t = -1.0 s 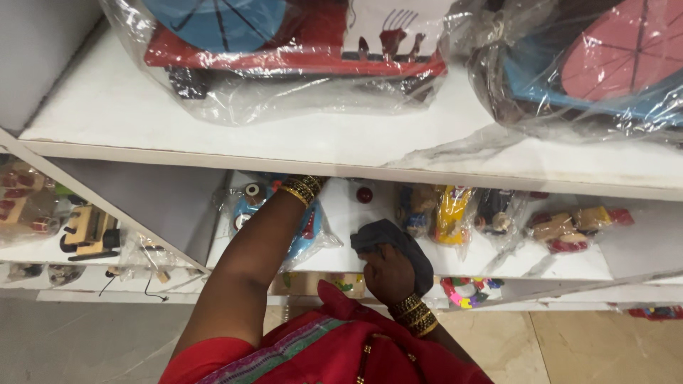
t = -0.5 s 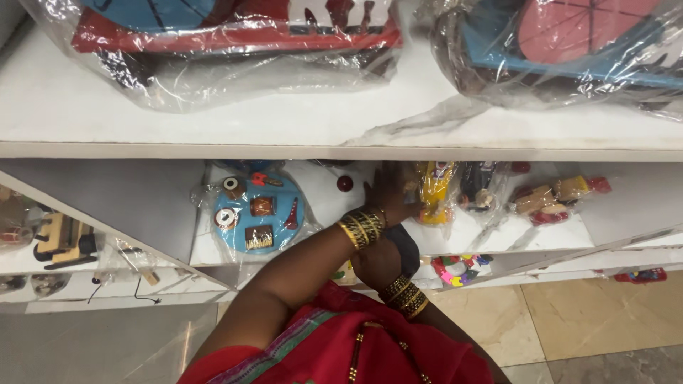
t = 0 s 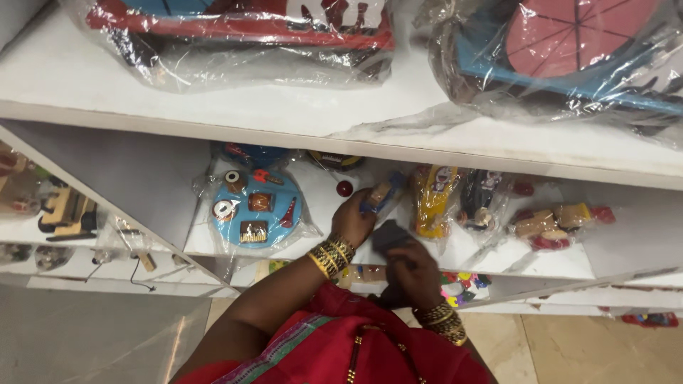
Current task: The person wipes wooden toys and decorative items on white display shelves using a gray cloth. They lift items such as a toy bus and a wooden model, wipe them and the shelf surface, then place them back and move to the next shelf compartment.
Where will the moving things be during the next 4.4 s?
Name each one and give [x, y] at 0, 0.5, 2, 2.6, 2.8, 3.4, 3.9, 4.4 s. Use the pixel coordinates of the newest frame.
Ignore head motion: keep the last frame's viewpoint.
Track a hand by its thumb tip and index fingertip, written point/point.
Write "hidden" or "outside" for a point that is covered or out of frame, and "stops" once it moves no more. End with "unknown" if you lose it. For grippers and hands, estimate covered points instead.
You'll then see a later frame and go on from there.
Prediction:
gray cloth: [392, 243] [384, 219] [368, 228] [368, 222] [381, 219] [392, 232] [397, 251] [389, 259]
blue wooden toy car in plastic wrap: [381, 194] [365, 201] [356, 198] [352, 197] [354, 206] [363, 211] [365, 214] [365, 228]
left hand: [371, 214]/[369, 187] [369, 217]/[356, 191] [353, 228]/[341, 204] [347, 224]/[337, 204] [354, 228]/[343, 206] [360, 232]/[348, 202] [361, 236]/[353, 208] [362, 249]/[352, 220]
right hand: [398, 259]/[394, 249] [373, 214]/[383, 191] [366, 218]/[366, 207] [363, 229]/[360, 218] [370, 212]/[379, 191] [386, 213]/[390, 193] [392, 237]/[389, 215] [396, 205]/[392, 192]

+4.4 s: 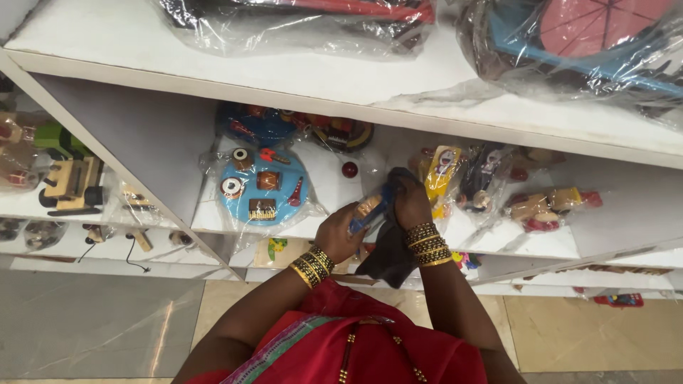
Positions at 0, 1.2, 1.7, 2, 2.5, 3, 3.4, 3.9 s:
gray cloth: [392, 240] [388, 221] [412, 234] [389, 228] [414, 240] [396, 246] [401, 235] [410, 248]
blue wooden toy car in plastic wrap: [370, 209] [391, 204] [388, 220] [392, 211] [373, 189] [382, 187] stops
left hand: [366, 229]/[358, 201] [364, 236]/[373, 218] [361, 236]/[373, 215] [358, 234]/[371, 215] [370, 210]/[354, 190] [388, 219]/[369, 197] [376, 220]/[368, 201] [373, 228]/[363, 200]
right hand: [399, 188]/[395, 176] [390, 230]/[380, 215] [402, 236]/[398, 215] [383, 251]/[382, 226] [421, 231]/[422, 216] [396, 220]/[396, 202] [398, 231]/[397, 216] [402, 248]/[395, 230]

